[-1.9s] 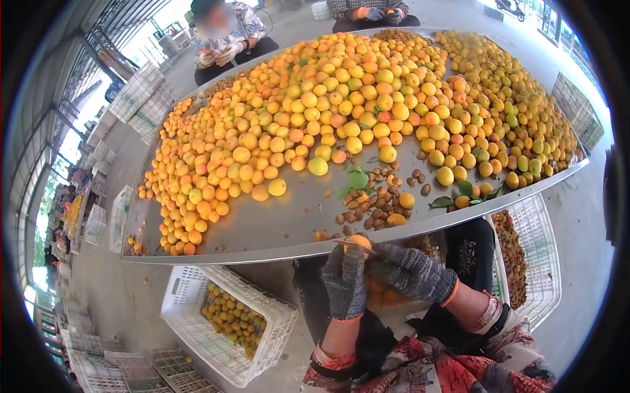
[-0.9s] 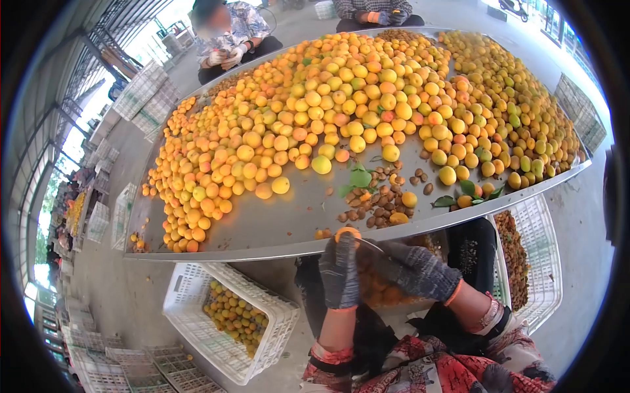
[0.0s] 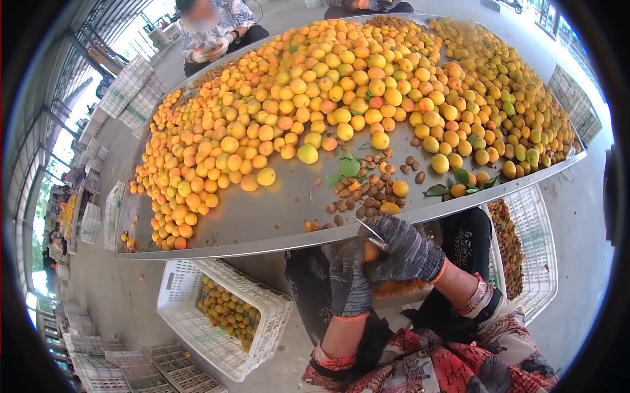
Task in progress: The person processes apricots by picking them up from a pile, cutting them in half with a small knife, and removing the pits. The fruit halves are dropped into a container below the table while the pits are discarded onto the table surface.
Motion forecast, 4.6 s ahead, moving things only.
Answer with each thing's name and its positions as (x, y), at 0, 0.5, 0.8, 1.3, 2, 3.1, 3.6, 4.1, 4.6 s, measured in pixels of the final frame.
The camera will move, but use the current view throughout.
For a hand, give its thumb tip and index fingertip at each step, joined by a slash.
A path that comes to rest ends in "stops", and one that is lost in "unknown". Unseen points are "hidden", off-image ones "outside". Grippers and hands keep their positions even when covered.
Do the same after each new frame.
small curved knife with red handle: (376, 237) (403, 232) (411, 231) (398, 229) (451, 185) (409, 185) (409, 169) (427, 139) (376, 209)
orange apricot: (370, 252) (363, 247) (375, 250) (373, 243) (370, 247) (379, 235) (364, 217) (352, 211) (360, 219)
left hand: (365, 252)/(360, 239) (334, 244)/(344, 237) (352, 255)/(359, 250) (374, 253)/(371, 241) (358, 247)/(363, 237) (379, 232)/(373, 216) (345, 205)/(355, 204) (359, 207)/(351, 194) (356, 215)/(359, 204)
right hand: (369, 270)/(359, 230) (376, 264)/(378, 230) (395, 254)/(389, 228) (383, 256)/(375, 235) (411, 192)/(420, 163) (379, 198)/(381, 167) (400, 155)/(403, 148) (412, 145)/(405, 132) (367, 236)/(360, 204)

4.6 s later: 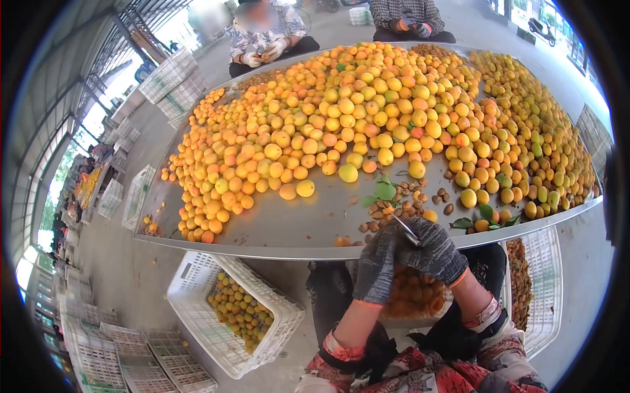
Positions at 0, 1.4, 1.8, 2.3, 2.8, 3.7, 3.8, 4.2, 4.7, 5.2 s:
small curved knife with red handle: (409, 233) (384, 234) (385, 237) (386, 244) (397, 242) (434, 225) (429, 220) (464, 204) (410, 172) (323, 156)
orange apricot: (394, 241) hidden hidden hidden hidden (367, 266) (386, 276) hidden hidden hidden
left hand: (391, 236)/(393, 227) (374, 239)/(375, 229) (374, 231)/(379, 225) (372, 233)/(373, 227) (375, 241)/(378, 235) (375, 262)/(371, 257) (393, 275)/(386, 266) (401, 290)/(400, 280) (346, 204)/(354, 199) (276, 201)/(285, 197)
right hand: (398, 256)/(395, 226) (382, 258)/(376, 228) (379, 250)/(379, 232) (378, 251)/(377, 235) (386, 258)/(382, 235) (416, 240)/(419, 226) (415, 234)/(417, 222) (448, 212)/(446, 210) (402, 184)/(398, 174) (317, 174)/(319, 164)

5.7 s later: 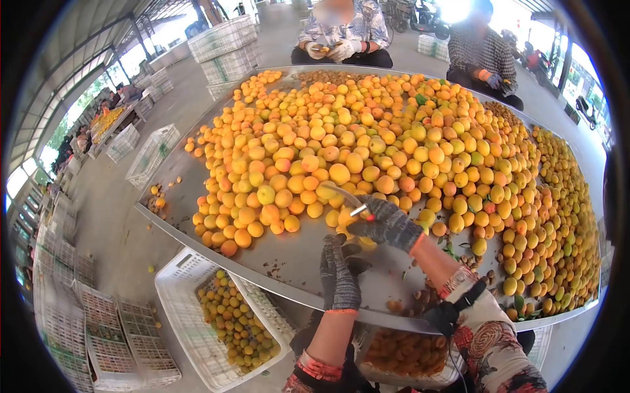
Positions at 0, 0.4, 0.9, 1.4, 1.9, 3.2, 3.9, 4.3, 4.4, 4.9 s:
small curved knife with red handle: (356, 204) (435, 228) (434, 255) (423, 254) (436, 257) (434, 257) (424, 259) (424, 259) (423, 259) (420, 267)
orange apricot: (365, 239) (386, 240) (413, 246) (413, 249) (419, 257) (423, 260) (421, 257) (421, 260) (421, 260) (409, 256)
left hand: (335, 241)/(345, 238) (376, 243)/(390, 236) (402, 251)/(412, 236) (407, 256)/(410, 240) (421, 263)/(420, 246) (420, 262)/(421, 251) (414, 256)/(431, 254) (415, 263)/(413, 253) (420, 263)/(418, 254) (412, 260)/(412, 256)
right hand: (354, 230)/(357, 205) (421, 256)/(426, 225) (432, 281)/(437, 261) (418, 289)/(424, 266) (436, 292)/(437, 267) (424, 294)/(432, 270) (418, 292)/(427, 270) (422, 297)/(428, 269) (421, 298)/(426, 269) (412, 301)/(419, 270)

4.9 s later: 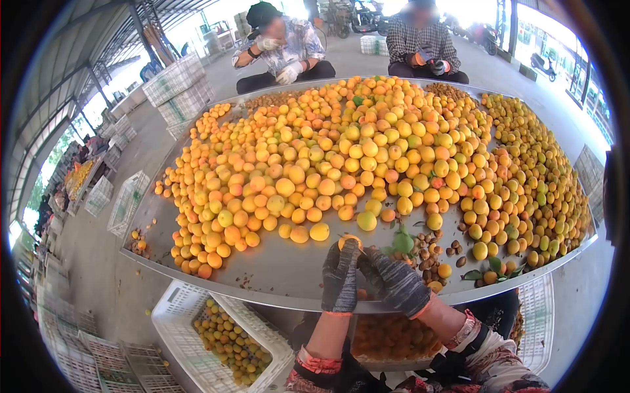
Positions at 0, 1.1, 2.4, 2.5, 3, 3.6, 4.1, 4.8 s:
small curved knife with red handle: (362, 252) (370, 249) (399, 247) (392, 253) (383, 258) (441, 243) (470, 241) (454, 251)
orange apricot: (349, 244) (364, 246) (377, 267) (380, 270) (376, 268) (378, 267) (404, 273) (429, 261)
left hand: (351, 247)/(354, 244) (368, 248)/(367, 241) (370, 269)/(373, 259) (373, 268)/(377, 260) (364, 260)/(367, 254) (367, 256)/(378, 255) (406, 280)/(405, 269) (411, 276)/(413, 264)
right hand: (364, 283)/(363, 254) (379, 280)/(371, 258) (395, 279)/(390, 247) (388, 281)/(381, 248) (369, 281)/(373, 247) (427, 269)/(424, 240) (465, 264)/(454, 237) (445, 274)/(439, 245)

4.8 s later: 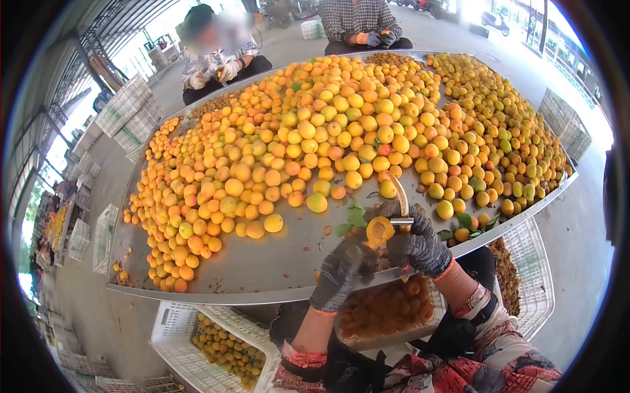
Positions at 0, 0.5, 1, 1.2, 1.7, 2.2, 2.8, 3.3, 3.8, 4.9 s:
small curved knife with red handle: (403, 216) (392, 203) (401, 174) (400, 178) (378, 167) (380, 183) (330, 240) (373, 214) (399, 214) (257, 180)
orange apricot: (378, 232) (337, 236) (343, 238) (346, 241) (350, 247) (341, 243) (331, 240) (322, 237) hidden hidden
left hand: (361, 250)/(365, 238) (333, 233)/(338, 222) (326, 230)/(341, 225) (328, 230)/(341, 226) (350, 241)/(344, 226) (324, 226)/(341, 229) (309, 224)/(331, 222) (306, 229)/(326, 224) (384, 286)/(388, 270) (253, 251)/(266, 245)
right hand: (396, 242)/(386, 213) (384, 209)/(376, 195) (378, 180)/(372, 161) (377, 185)/(372, 166) (364, 172)/(356, 162) (363, 192)/(356, 183) (334, 251)/(323, 230) (356, 238)/(353, 218) (387, 222)/(385, 213) (258, 194)/(260, 178)

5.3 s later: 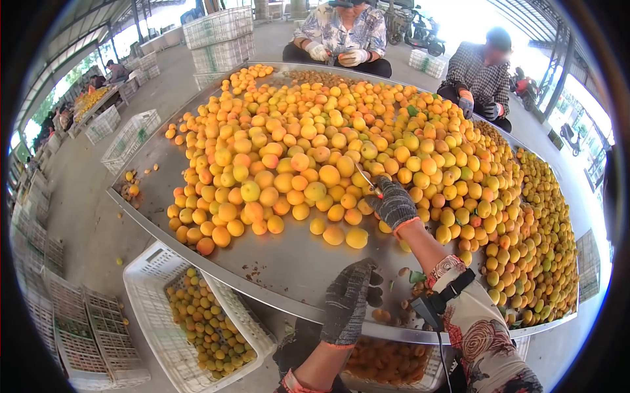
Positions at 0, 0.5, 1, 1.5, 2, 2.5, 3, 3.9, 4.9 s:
small curved knife with red handle: (371, 185) (398, 251) (437, 271) (423, 288) (414, 287) (419, 289) (418, 279) (413, 283) (405, 286)
orange apricot: hidden (371, 263) (398, 274) (398, 272) (394, 277) (411, 281) (414, 279) (406, 277) (392, 278)
left hand: (360, 269)/(371, 265) (357, 262)/(367, 250) (399, 281)/(393, 253) (382, 268)/(403, 260) (389, 276)/(396, 271) (416, 285)/(408, 265) (415, 284)/(412, 272) (400, 277)/(401, 271) (402, 278)/(398, 277)
right hand: (371, 199)/(378, 181) (379, 278)/(380, 236) (437, 298)/(440, 273) (424, 314)/(430, 294) (415, 313)/(422, 288) (419, 318)/(416, 294) (416, 311)/(422, 285) (410, 313)/(417, 287) (403, 316)/(405, 297)

